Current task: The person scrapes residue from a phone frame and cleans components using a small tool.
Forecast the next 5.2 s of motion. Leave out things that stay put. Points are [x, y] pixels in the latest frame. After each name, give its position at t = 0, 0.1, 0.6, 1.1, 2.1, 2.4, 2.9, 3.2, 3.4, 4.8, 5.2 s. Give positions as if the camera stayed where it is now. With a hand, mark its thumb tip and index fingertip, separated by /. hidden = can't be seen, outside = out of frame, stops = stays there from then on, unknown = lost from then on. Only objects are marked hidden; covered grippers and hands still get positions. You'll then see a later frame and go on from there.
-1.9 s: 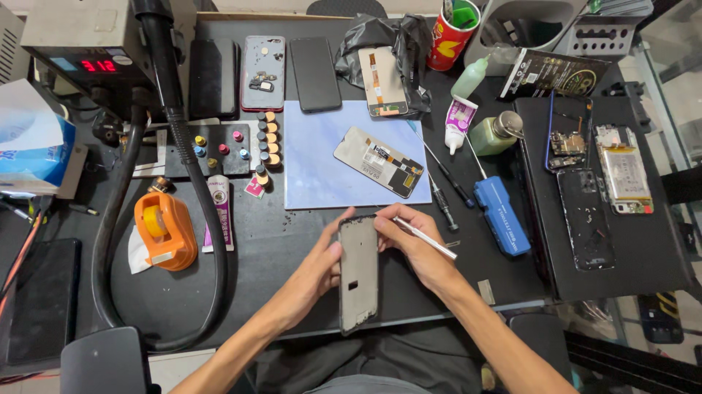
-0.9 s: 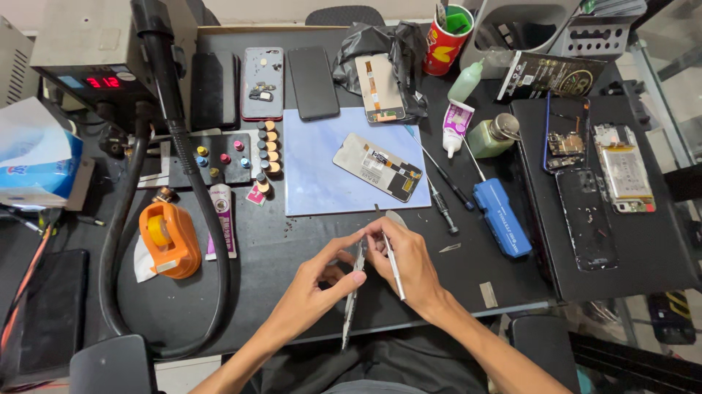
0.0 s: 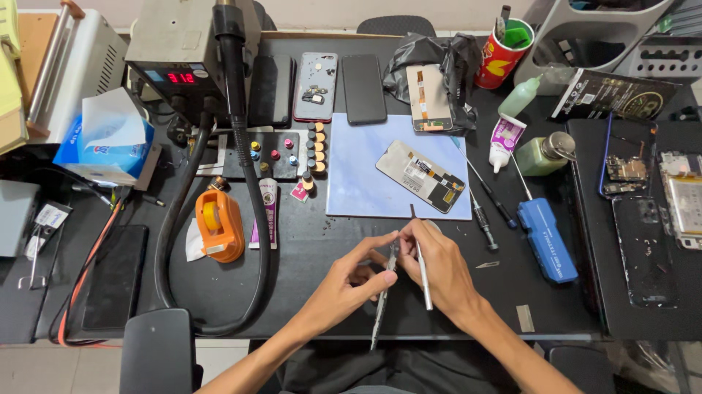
gray phone frame: [384, 293] [380, 292] [372, 294] [374, 292] [367, 293] [367, 295] [364, 292] [343, 281] [341, 279] [359, 285] [358, 286]
silver craft knife: [421, 260] [417, 258] [407, 254] [411, 251] [433, 234] [434, 231] [451, 220] [439, 240] [418, 248] [400, 258] [401, 256]
left hand: [391, 279]/[396, 237] [386, 273]/[391, 235] [373, 271]/[380, 236] [369, 266]/[378, 232] [363, 265]/[379, 235] [364, 266]/[379, 235] [356, 256]/[374, 235] [331, 237]/[375, 231] [327, 235]/[372, 230] [354, 243]/[379, 240] [357, 244]/[380, 241]
right hand: [402, 252]/[408, 241] [397, 250]/[403, 239] [386, 249]/[395, 240] [386, 246]/[396, 236] [399, 226]/[399, 231] [401, 225]/[403, 229] [421, 211]/[423, 217] [406, 224]/[416, 238] [391, 235]/[399, 235] [382, 244]/[382, 233] [382, 248]/[388, 236]

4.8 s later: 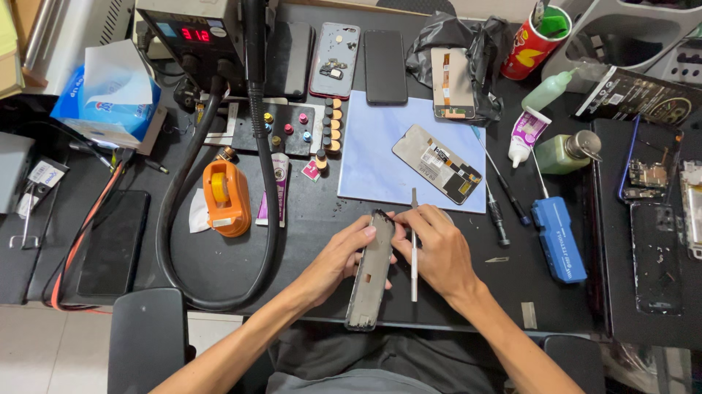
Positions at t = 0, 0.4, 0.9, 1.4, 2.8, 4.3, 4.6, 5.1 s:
gray phone frame: [371, 271] [369, 272] [369, 270] [364, 270] [347, 253] [372, 272] [374, 274] [369, 268]
silver craft knife: [415, 247] [415, 246] [419, 246] [439, 237] [463, 231] [422, 252] [423, 251] [448, 247]
left hand: [371, 228]/[394, 227] [374, 229]/[395, 228] [368, 228]/[394, 221] [364, 224]/[395, 218] [339, 209]/[379, 208] [374, 231]/[397, 248] [378, 237]/[402, 238] [370, 230]/[395, 233]
right hand: [397, 231]/[398, 220] [397, 236]/[404, 224] [399, 235]/[409, 227] [405, 228]/[411, 226] [430, 224]/[437, 229] [403, 243]/[411, 229] [405, 239]/[415, 230] [417, 232]/[426, 224]

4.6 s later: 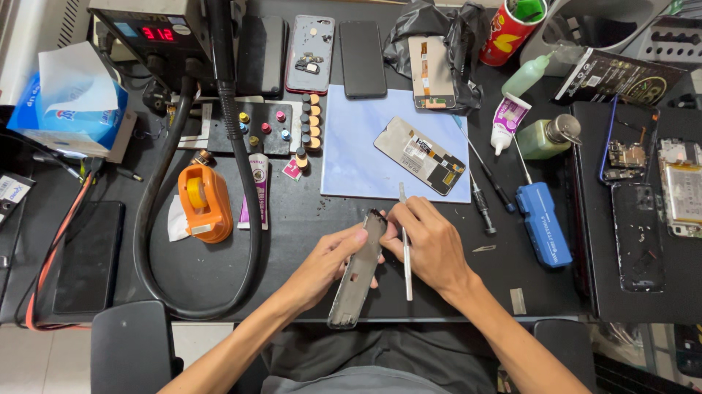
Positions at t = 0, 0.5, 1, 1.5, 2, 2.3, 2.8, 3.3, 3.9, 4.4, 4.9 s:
gray phone frame: [358, 270] [353, 265] [342, 258] [332, 268] [331, 269] [330, 269] [341, 272] [348, 279] [363, 282] [361, 281] [367, 282]
silver craft knife: [406, 244] [430, 239] [457, 236] [417, 234] [424, 233] [420, 233] [437, 230] [422, 242] [403, 249] stops
left hand: [360, 233]/[385, 232] [351, 226]/[377, 227] [338, 218]/[371, 217] [326, 216]/[383, 223] [325, 218]/[384, 223] [324, 215]/[384, 220] [341, 223]/[388, 233] [360, 234]/[381, 259] [370, 241]/[388, 240] [375, 242]/[386, 237] [375, 245]/[380, 232]
right hand: [387, 233]/[397, 223] [398, 225]/[407, 217] [421, 215]/[428, 214] [402, 230]/[398, 217] [398, 224]/[393, 211] [393, 229]/[394, 215] [401, 211]/[398, 209] [382, 234]/[386, 217] [382, 238]/[387, 219] [383, 240]/[388, 226] [383, 240]/[391, 226]

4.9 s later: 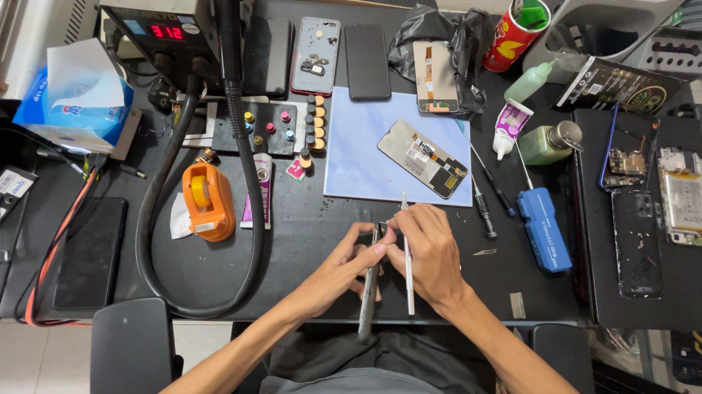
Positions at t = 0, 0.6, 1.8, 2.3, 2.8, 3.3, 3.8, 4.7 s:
gray phone frame: [370, 282] [349, 267] [345, 280] [347, 286] stops
silver craft knife: [408, 255] [425, 247] [417, 248] [399, 264] [397, 259] [410, 257] [419, 250] [404, 263]
left hand: [378, 246]/[382, 234] [345, 220]/[378, 226] [355, 230]/[383, 264] [360, 238]/[386, 267] [361, 239]/[381, 270] [356, 235]/[379, 263] [359, 237]/[385, 270] [361, 240]/[378, 275]
right hand: [387, 241]/[395, 228] [403, 227]/[411, 221] [389, 235]/[386, 217] [382, 242]/[384, 233] [382, 246]/[387, 235] [385, 244]/[392, 234] [389, 239]/[391, 224] [385, 247]/[388, 237]

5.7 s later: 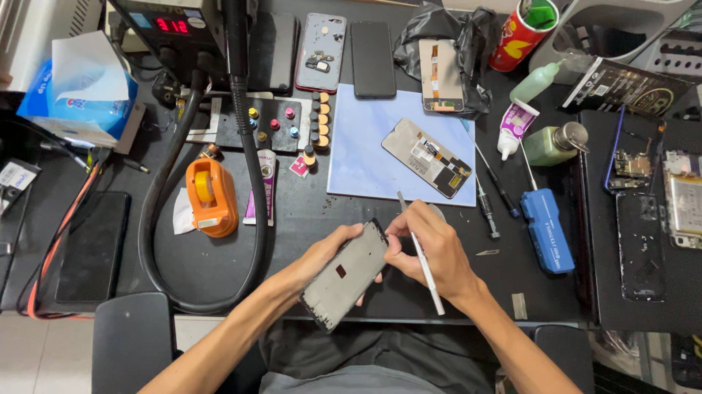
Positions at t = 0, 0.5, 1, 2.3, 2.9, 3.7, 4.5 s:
silver craft knife: [421, 255] [428, 243] [446, 234] [429, 284] [423, 290] [418, 284] [438, 293]
left hand: [355, 226]/[380, 258] [359, 232]/[403, 258] [352, 229]/[402, 244] [377, 276]/[359, 216] stops
right hand: [391, 243]/[396, 231] [394, 227]/[413, 231] [409, 218]/[403, 218] [409, 268]/[416, 259] [405, 276]/[412, 269] [404, 277]/[409, 266] [416, 270]/[420, 257]

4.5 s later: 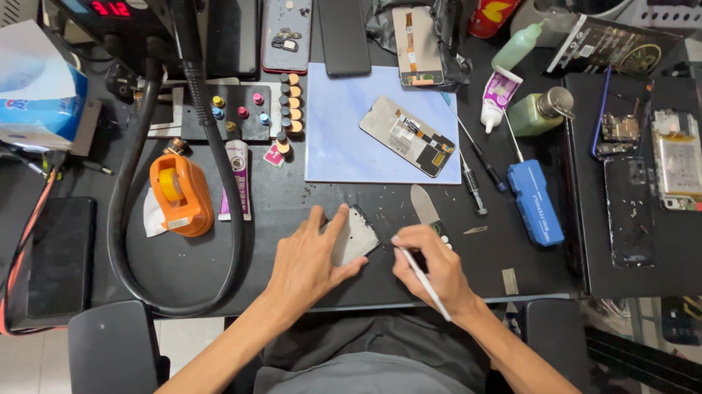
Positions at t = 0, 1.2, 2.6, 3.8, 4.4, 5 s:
silver craft knife: [421, 277] [411, 280] [406, 273] [403, 272] [416, 261] [407, 259]
right hand: [399, 255]/[402, 242] [384, 257]/[389, 247] [384, 256]/[388, 246] [380, 253]/[385, 245] [386, 236]/[392, 228] [381, 232]/[385, 226]

